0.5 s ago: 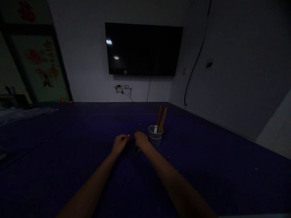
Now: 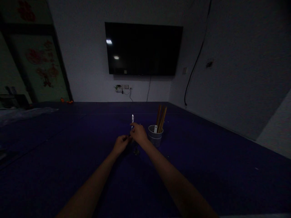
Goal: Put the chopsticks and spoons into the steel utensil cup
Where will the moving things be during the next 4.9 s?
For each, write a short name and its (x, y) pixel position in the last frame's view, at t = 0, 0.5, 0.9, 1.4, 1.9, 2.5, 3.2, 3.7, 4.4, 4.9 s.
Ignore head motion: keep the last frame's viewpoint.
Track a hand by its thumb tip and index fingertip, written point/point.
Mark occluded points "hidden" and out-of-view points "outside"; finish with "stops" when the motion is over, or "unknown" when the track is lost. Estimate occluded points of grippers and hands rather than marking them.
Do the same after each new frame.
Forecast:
steel spoon: (132, 127) (135, 130) (142, 119) (165, 118) (162, 123) (161, 126) (162, 127) stops
steel spoon: (136, 149) (136, 149) (136, 149) (136, 149) (136, 149) (136, 149) (136, 149) (136, 149) (136, 149) (135, 143)
right hand: (132, 132)/(130, 125) (135, 122)/(135, 118) (144, 110)/(143, 111) (166, 108)/(167, 111) (161, 118)/(163, 120) (161, 123)/(163, 127) (161, 125)/(163, 127) (157, 115)/(161, 116) (136, 143)/(135, 141) unknown

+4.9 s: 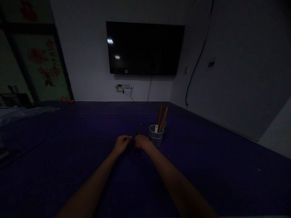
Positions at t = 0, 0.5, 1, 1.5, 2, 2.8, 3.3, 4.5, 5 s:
steel spoon: (136, 141) (134, 137) (126, 135) (133, 129) (159, 118) (155, 125) (154, 126) (156, 123) (156, 123)
left hand: (132, 136)/(131, 142) (131, 134)/(129, 142) (127, 130)/(128, 135) (132, 130)/(135, 135) (122, 133)/(124, 136) stops

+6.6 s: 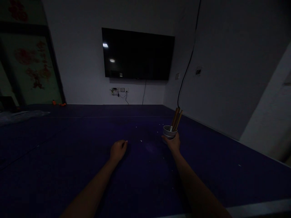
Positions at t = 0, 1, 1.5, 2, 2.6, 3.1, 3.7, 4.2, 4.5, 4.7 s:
left hand: (127, 141)/(126, 147) (131, 147)/(134, 143) (131, 148)/(135, 148) (131, 149)/(134, 150) (131, 150)/(134, 150) stops
right hand: (163, 135)/(173, 130) (139, 151)/(130, 146) (139, 150)/(132, 148) stops

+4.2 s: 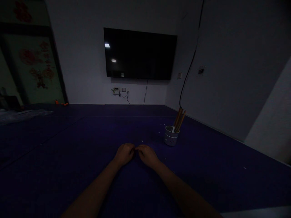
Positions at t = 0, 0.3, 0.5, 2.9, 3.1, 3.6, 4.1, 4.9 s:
steel utensil cup: (171, 136) (171, 136) (171, 136) (103, 134) (102, 133) (102, 133) (104, 136) (104, 136)
bunch of wooden chopsticks with white spoon: (179, 121) (179, 121) (179, 121) (104, 120) stops
left hand: (132, 151)/(134, 152) (132, 151)/(135, 153) (132, 150)/(134, 152) (111, 133)/(100, 131) (110, 133)/(99, 131) (110, 133)/(98, 131) (105, 124)/(102, 125) (106, 131)/(106, 128)
right hand: (139, 152)/(133, 150) (139, 152)/(133, 150) (140, 151)/(133, 150) (127, 145)/(131, 134) (128, 145)/(129, 137) (129, 145)/(128, 139) (134, 143)/(133, 139) (136, 142)/(134, 139)

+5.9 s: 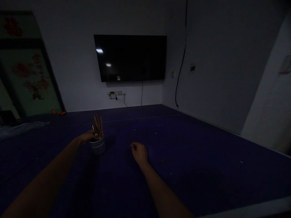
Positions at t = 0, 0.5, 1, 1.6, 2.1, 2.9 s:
bunch of wooden chopsticks with white spoon: (98, 128) (98, 127) (96, 128) (90, 129) (92, 128) (83, 120)
left hand: (101, 139)/(103, 134) (103, 138)/(104, 134) (101, 138)/(103, 135) (97, 141)/(100, 138) (99, 137)/(101, 136) (92, 122)/(94, 124)

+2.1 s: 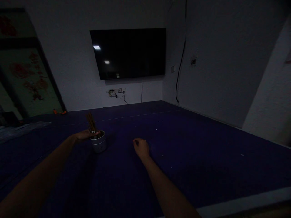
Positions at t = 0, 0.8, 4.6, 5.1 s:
bunch of wooden chopsticks with white spoon: (92, 126) (84, 119) hidden hidden
left hand: (100, 135)/(102, 134) (93, 120)/(94, 122) unknown
right hand: (134, 142)/(133, 141) (134, 141)/(133, 141) (135, 138)/(136, 145) (138, 135)/(140, 146)

